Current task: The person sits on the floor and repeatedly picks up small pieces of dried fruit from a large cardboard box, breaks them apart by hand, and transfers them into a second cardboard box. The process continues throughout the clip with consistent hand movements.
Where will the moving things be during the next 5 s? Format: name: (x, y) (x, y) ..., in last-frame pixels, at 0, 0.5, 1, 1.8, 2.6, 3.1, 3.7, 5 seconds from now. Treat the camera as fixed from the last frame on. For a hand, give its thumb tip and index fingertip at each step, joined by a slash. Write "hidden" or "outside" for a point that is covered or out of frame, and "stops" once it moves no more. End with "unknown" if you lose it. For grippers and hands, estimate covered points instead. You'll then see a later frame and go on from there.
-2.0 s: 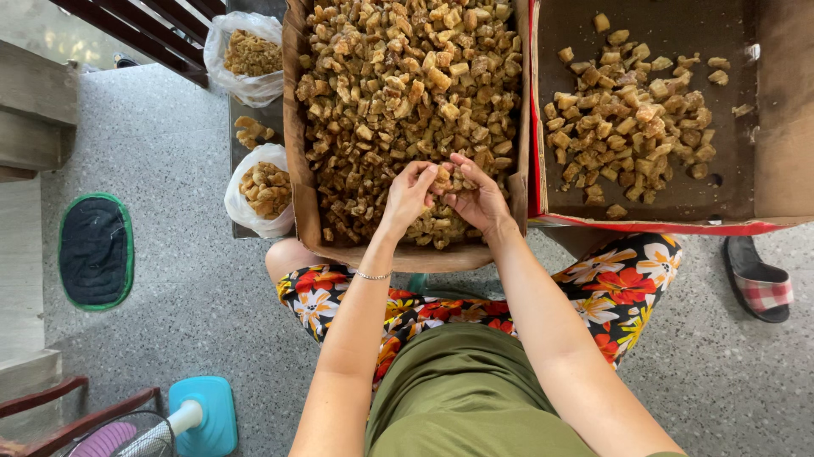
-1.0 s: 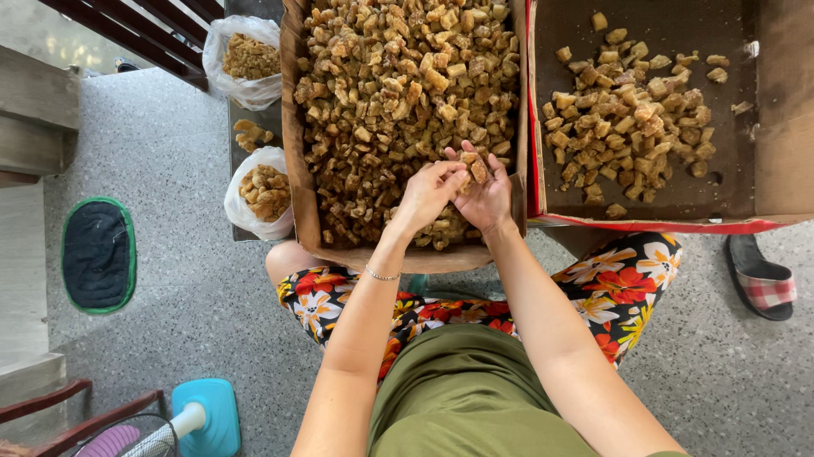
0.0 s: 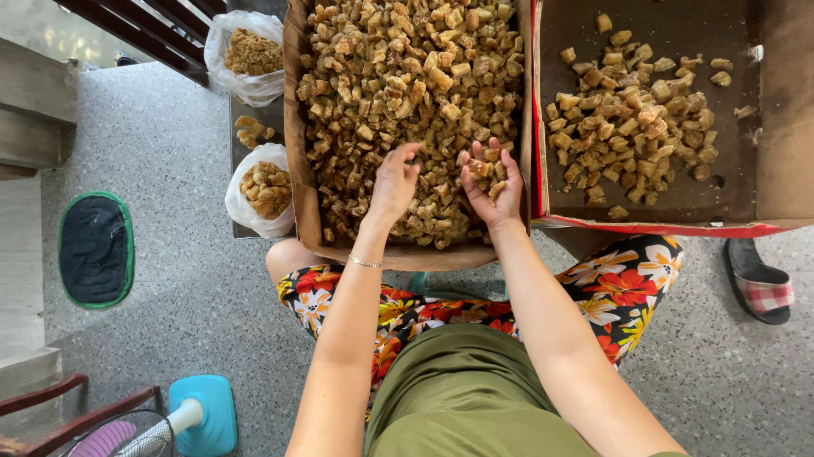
handful of dried fruit pieces: (487, 171) (486, 172) (469, 178) (472, 179) (468, 181) (463, 183) (459, 184) (466, 178)
left hand: (418, 167)/(419, 143) (426, 182)/(420, 172) (430, 151)/(452, 159) (403, 135)/(405, 125) (426, 162)/(444, 156) (431, 162)/(438, 190) (444, 162)/(445, 159) (438, 162)/(445, 158)
right hand: (504, 150)/(493, 141) (507, 152)/(490, 142) (496, 154)/(463, 147) (492, 154)/(469, 147) (481, 156)/(469, 153) (471, 163)/(461, 153) (477, 158)/(458, 163) (485, 158)/(472, 147)

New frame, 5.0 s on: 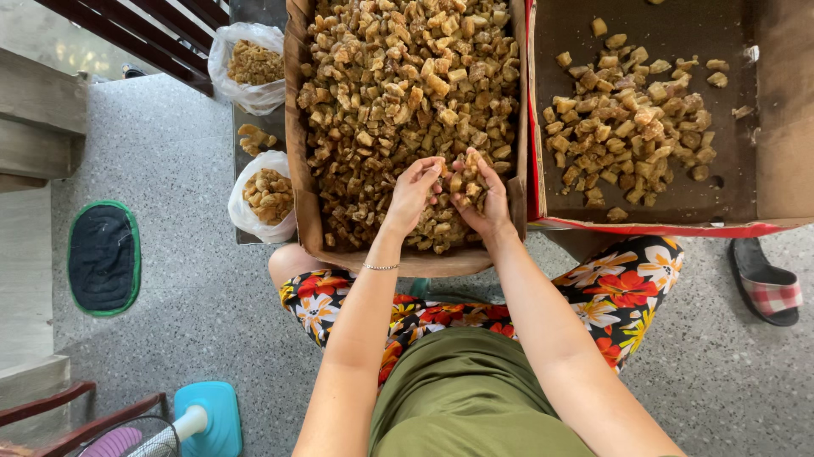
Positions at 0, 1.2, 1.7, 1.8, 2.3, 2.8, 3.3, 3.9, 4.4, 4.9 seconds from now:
handful of dried fruit pieces: (466, 182) (473, 182) (678, 72) (671, 70) hidden hidden hidden hidden hidden hidden
handful of dried fruit pieces: hidden hidden hidden hidden (422, 190) (459, 183) (463, 185) (457, 183) (456, 188) (458, 192)
left hand: (437, 166)/(444, 162) (440, 202)/(416, 167) (451, 257)/(441, 203) (441, 257)/(441, 205) (426, 196)/(427, 179) (444, 149)/(450, 145) (445, 168)/(444, 156) (435, 182)/(434, 166) (434, 174)/(438, 166) (448, 177)/(440, 166)
right hand: (483, 161)/(470, 151) (489, 158)/(475, 149) (756, 25)/(722, 60) (748, 24)/(737, 50) (479, 153)/(464, 147) (489, 148)/(448, 147) (496, 148)/(451, 141) (479, 154)/(448, 149) (462, 163)/(449, 161) (456, 168)/(448, 165)

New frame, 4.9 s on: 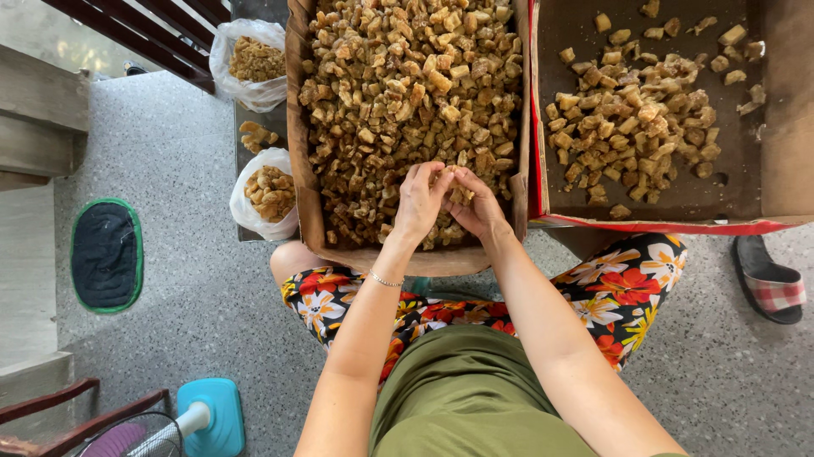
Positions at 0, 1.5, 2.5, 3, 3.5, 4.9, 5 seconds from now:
handful of dried fruit pieces: (458, 188) (455, 189) (472, 179) (471, 182) (468, 184) (474, 176) (475, 177)
left hand: (448, 173)/(441, 162) (441, 181)/(432, 144) (472, 197)/(480, 170) (467, 199)/(468, 174) (468, 182)/(467, 175) (427, 189)/(428, 173) (410, 192)/(401, 176)
right hand: (456, 164)/(449, 161) (448, 166)/(435, 163) (497, 153)/(455, 150) (500, 153)/(452, 149) (490, 154)/(451, 157) (494, 154)/(481, 148) (494, 154)/(480, 149)

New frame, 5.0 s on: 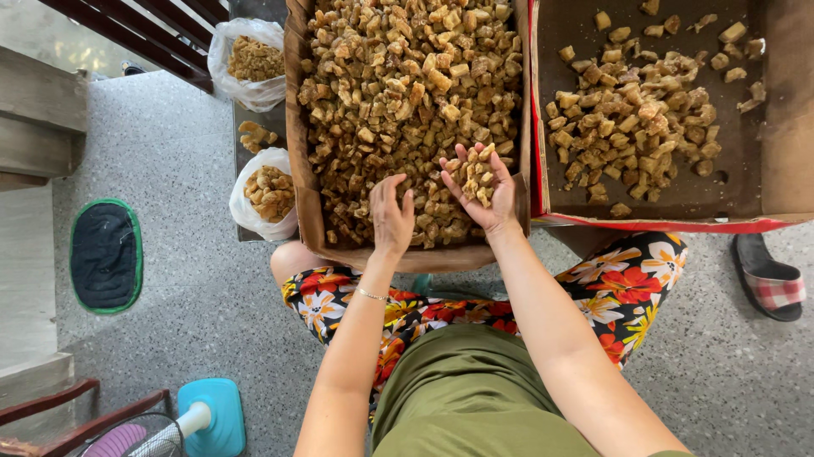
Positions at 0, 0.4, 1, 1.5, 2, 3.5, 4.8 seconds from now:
handful of dried fruit pieces: (474, 175) (493, 166) hidden hidden hidden hidden hidden
left hand: (410, 191)/(401, 175) (420, 215)/(395, 186) (413, 191)/(364, 166) (403, 201)/(374, 177) (436, 188)/(421, 157) (435, 184)/(430, 170) (420, 175)/(428, 166)
right hand: (493, 153)/(479, 147) (519, 135)/(500, 142) (592, 72)/(614, 49) (464, 152)/(449, 143) (474, 157)/(449, 149) (450, 177)/(448, 173) (458, 172)/(440, 169)

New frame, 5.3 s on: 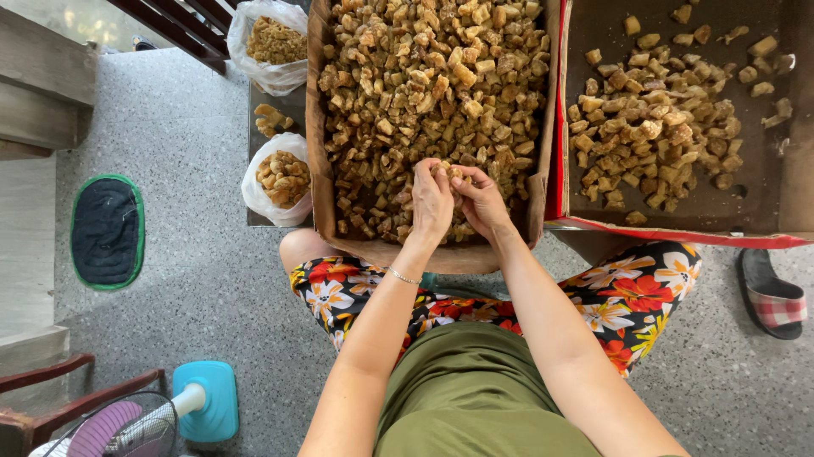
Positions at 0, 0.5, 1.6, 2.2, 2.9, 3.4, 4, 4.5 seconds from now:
handful of dried fruit pieces: (453, 176) (452, 177) (465, 181) (455, 183) (451, 183) (448, 187) (482, 180) (490, 168)
left hand: (441, 168)/(435, 160) (438, 164)/(442, 161) (441, 175)/(453, 168) (434, 166)/(434, 159) (414, 164)/(423, 163) (442, 177)/(437, 181) (470, 184)/(474, 159) (431, 204)/(412, 171)
right hand: (456, 179)/(454, 167) (462, 177)/(458, 165) (481, 162)/(465, 170) (465, 172)/(454, 166) (464, 176)/(454, 177) (454, 181)/(445, 170) (494, 161)/(479, 154) (510, 156)/(494, 139)

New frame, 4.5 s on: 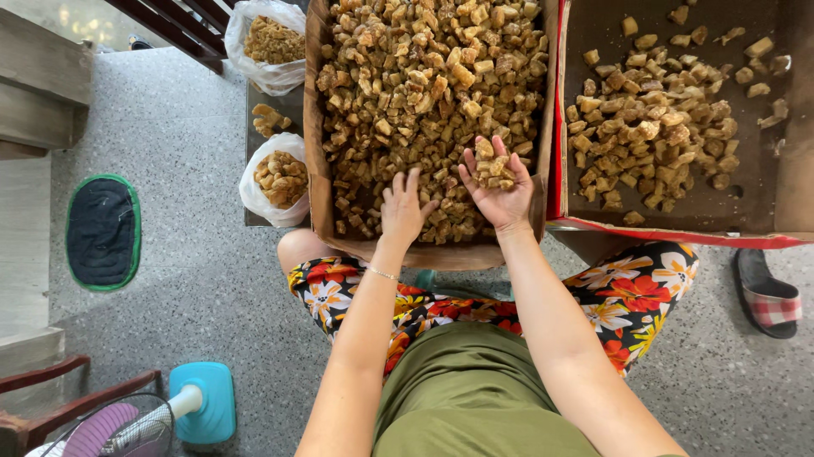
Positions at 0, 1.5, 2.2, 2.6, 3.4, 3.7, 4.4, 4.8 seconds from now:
handful of dried fruit pieces: (492, 168) (474, 188) (467, 193) (473, 183) (496, 174) (498, 171) (482, 177) (473, 180)
left hand: (433, 204)/(414, 170) (466, 183)/(467, 156) (453, 170)/(457, 174) (438, 161)/(459, 165) (452, 206)/(438, 165) (458, 215)/(454, 177) (406, 162)/(427, 160) (448, 166)/(452, 151)
right hand: (513, 157)/(497, 140) (500, 155)/(464, 151) (471, 174)/(464, 167) (494, 159)/(474, 155) (518, 153)/(505, 142) (528, 150)/(505, 138) (510, 153)/(480, 141) (504, 151)/(466, 142)

